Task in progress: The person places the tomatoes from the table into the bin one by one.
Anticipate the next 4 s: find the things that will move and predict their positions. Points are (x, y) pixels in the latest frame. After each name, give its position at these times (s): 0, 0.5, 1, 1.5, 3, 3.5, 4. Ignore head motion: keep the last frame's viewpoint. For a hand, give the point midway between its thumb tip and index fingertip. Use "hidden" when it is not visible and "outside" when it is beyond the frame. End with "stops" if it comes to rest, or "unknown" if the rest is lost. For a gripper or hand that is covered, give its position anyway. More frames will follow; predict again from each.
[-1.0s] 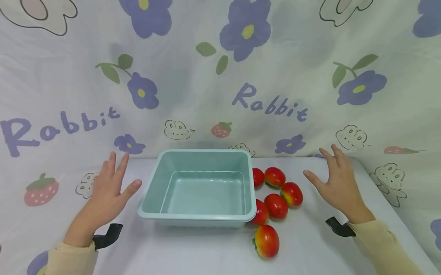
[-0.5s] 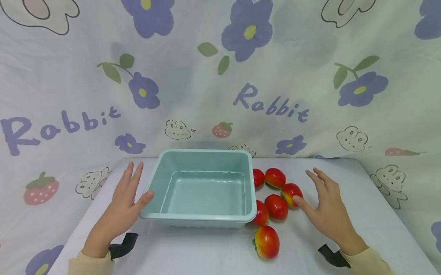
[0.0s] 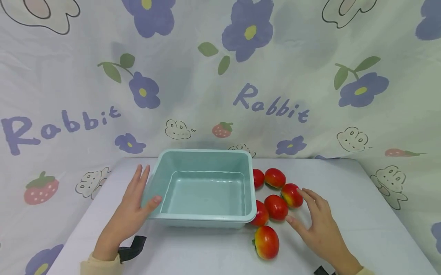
red and yellow tomato: (267, 243) (267, 243) (266, 242) (266, 242) (277, 210) (277, 199) (272, 190)
left hand: (146, 183) (153, 189) (152, 189) (151, 190) stops
right hand: (285, 205) (270, 224) (257, 236) (257, 239) (272, 209) (272, 198) (268, 189)

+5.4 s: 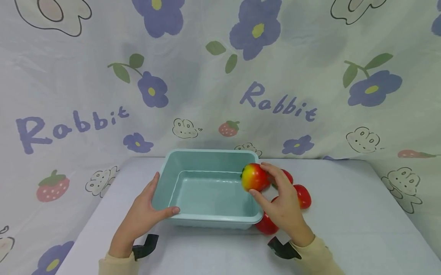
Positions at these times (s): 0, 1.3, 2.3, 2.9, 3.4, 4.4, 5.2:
red and yellow tomato: (254, 178) (195, 186) stops
right hand: (249, 180) (240, 184) (283, 169) (291, 169) (298, 171) (294, 188) (295, 187)

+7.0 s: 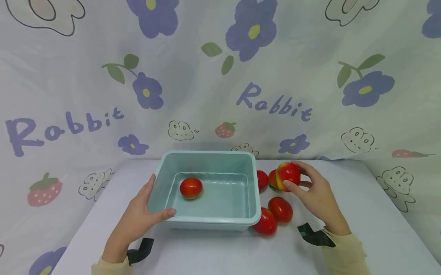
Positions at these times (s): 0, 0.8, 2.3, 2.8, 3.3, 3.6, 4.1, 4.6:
red and yellow tomato: (288, 176) (269, 183) (240, 198) (222, 196) stops
right hand: (281, 173) (263, 179) (235, 198) (246, 190) (261, 178) (268, 172) (276, 168) (277, 168)

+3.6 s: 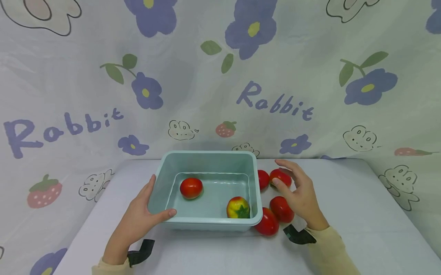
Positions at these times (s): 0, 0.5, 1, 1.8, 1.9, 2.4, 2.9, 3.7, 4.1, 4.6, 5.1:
red and yellow tomato: (280, 179) (280, 179) (280, 179) (280, 179) (279, 177) (279, 177) (280, 178) (281, 172) (279, 170) (277, 169) (271, 170)
right hand: (269, 172) (277, 167) (278, 168) (275, 175) (274, 176) (272, 178) (274, 178) (278, 171) (276, 170) (275, 170) (270, 171)

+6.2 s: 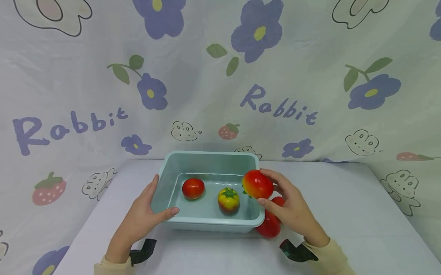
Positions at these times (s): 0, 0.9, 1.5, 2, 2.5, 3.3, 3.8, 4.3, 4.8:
red and yellow tomato: (258, 185) (232, 207) stops
right hand: (253, 187) (246, 192) (262, 182) (274, 183) (277, 186) (275, 195) (272, 202) (272, 203) (276, 197)

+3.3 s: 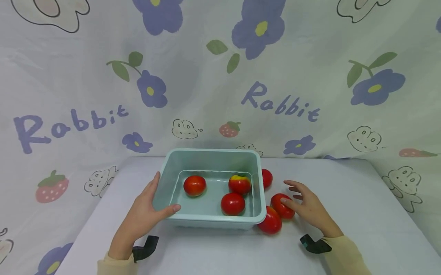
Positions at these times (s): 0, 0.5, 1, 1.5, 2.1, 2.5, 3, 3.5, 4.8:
red tomato: (283, 206) (283, 206) (284, 205) (286, 199) (289, 196) (293, 192) (294, 189) (293, 191) (271, 186)
right hand: (276, 192) (273, 199) (274, 200) (277, 194) (281, 190) (284, 186) (288, 183) (288, 181) (266, 178)

